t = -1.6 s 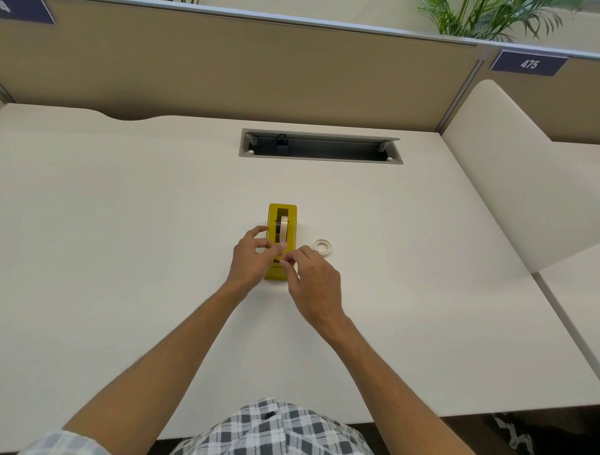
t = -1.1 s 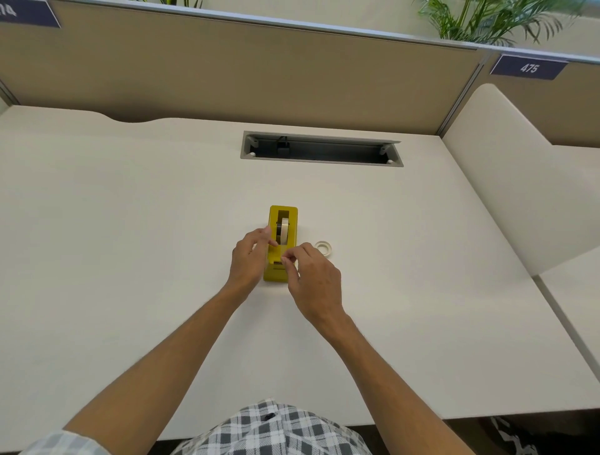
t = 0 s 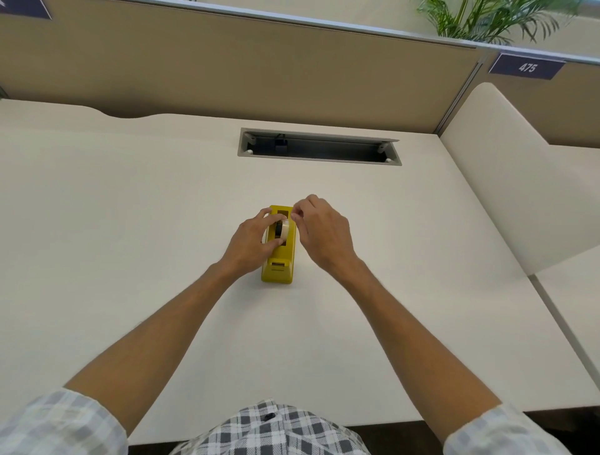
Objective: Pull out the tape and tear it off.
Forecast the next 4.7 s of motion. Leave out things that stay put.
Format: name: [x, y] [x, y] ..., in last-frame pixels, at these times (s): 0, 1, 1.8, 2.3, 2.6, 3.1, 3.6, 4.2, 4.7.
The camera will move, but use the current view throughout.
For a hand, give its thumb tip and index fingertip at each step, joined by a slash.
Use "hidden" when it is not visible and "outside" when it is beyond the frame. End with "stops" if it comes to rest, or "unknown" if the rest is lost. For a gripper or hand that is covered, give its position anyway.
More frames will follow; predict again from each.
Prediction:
left hand: [284, 238]/[284, 216] [286, 236]/[281, 217] [286, 232]/[283, 216] [285, 231]/[279, 209] [286, 232]/[272, 203] [288, 229]/[275, 202] [288, 231]/[277, 204] [287, 230]/[279, 227] [285, 230]/[282, 217]
right hand: [296, 211]/[297, 211] [288, 195]/[288, 196] [289, 195]/[288, 197] [288, 198]/[288, 200] [288, 201]/[289, 203] [288, 204]/[289, 207] [287, 207]/[289, 212] stops

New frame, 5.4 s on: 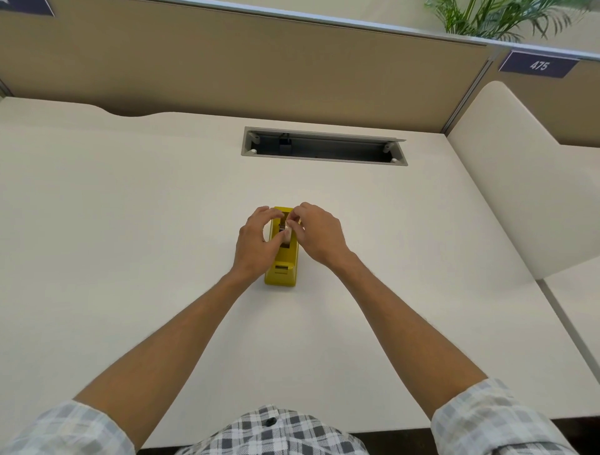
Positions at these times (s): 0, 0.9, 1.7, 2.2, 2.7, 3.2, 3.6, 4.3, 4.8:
left hand: [285, 230]/[284, 215] [289, 233]/[291, 219] [288, 233]/[291, 220] [287, 235]/[288, 214] [277, 240]/[272, 214] [281, 243]/[272, 216] [280, 243]/[271, 217] [284, 242]/[270, 210] [286, 233]/[290, 220]
right hand: [292, 218]/[291, 222] [290, 228]/[286, 223] [289, 234]/[286, 226] [287, 240]/[292, 218] [279, 241]/[286, 213] [285, 234]/[285, 217] stops

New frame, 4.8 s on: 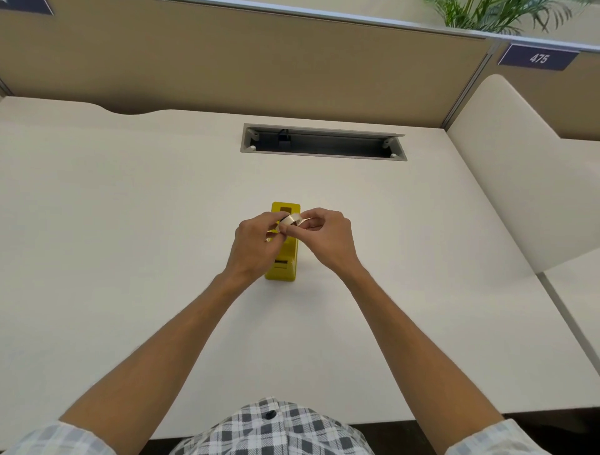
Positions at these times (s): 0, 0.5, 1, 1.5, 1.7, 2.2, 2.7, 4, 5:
left hand: [285, 228]/[289, 214] [289, 232]/[294, 218] [292, 234]/[296, 223] [284, 236]/[292, 223] [280, 233]/[290, 223] [269, 227]/[271, 206] [282, 231]/[288, 206] [282, 236]/[288, 214] [283, 234]/[286, 215]
right hand: [282, 225]/[297, 219] [291, 230]/[293, 220] [288, 231]/[290, 224] [291, 234]/[292, 228] [291, 231]/[293, 224] [285, 223]/[290, 222] [283, 219]/[289, 221] [281, 226]/[285, 214] [285, 224]/[284, 219]

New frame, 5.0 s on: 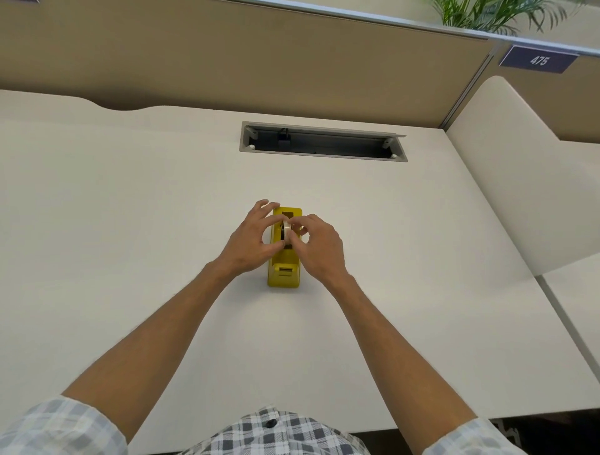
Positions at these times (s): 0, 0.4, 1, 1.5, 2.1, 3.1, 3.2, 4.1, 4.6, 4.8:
left hand: [287, 238]/[289, 219] [287, 232]/[292, 220] [290, 234]/[290, 219] [290, 237]/[288, 217] [291, 237]/[288, 217] [278, 247]/[281, 215] stops
right hand: [289, 229]/[288, 223] [289, 222]/[287, 225] [290, 223]/[287, 222] [292, 226]/[289, 228] [296, 232]/[293, 235] [296, 232]/[295, 235] [295, 235]/[294, 237] [294, 261]/[296, 262] [296, 271]/[296, 272] [294, 275]/[294, 275]

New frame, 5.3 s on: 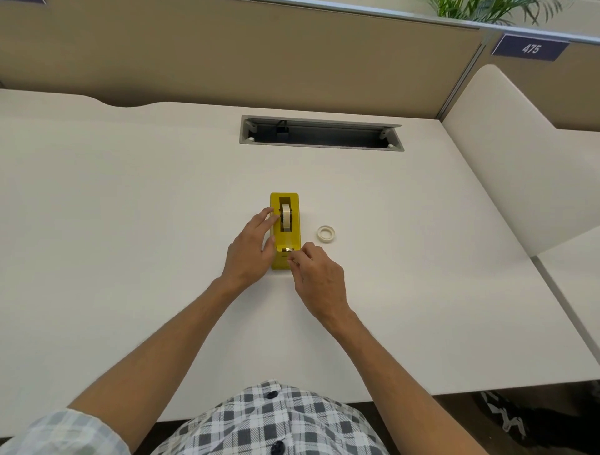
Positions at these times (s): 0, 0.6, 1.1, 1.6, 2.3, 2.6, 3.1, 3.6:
left hand: [272, 235]/[275, 216] [286, 252]/[283, 243] [287, 254]/[282, 243] [287, 259]/[280, 245] stops
right hand: [293, 260]/[295, 260] [289, 260]/[294, 257] [292, 273]/[292, 258] [295, 255]/[300, 241] [292, 258]/[297, 244] [291, 257]/[296, 245] [289, 247]/[296, 245] [288, 248]/[294, 245]

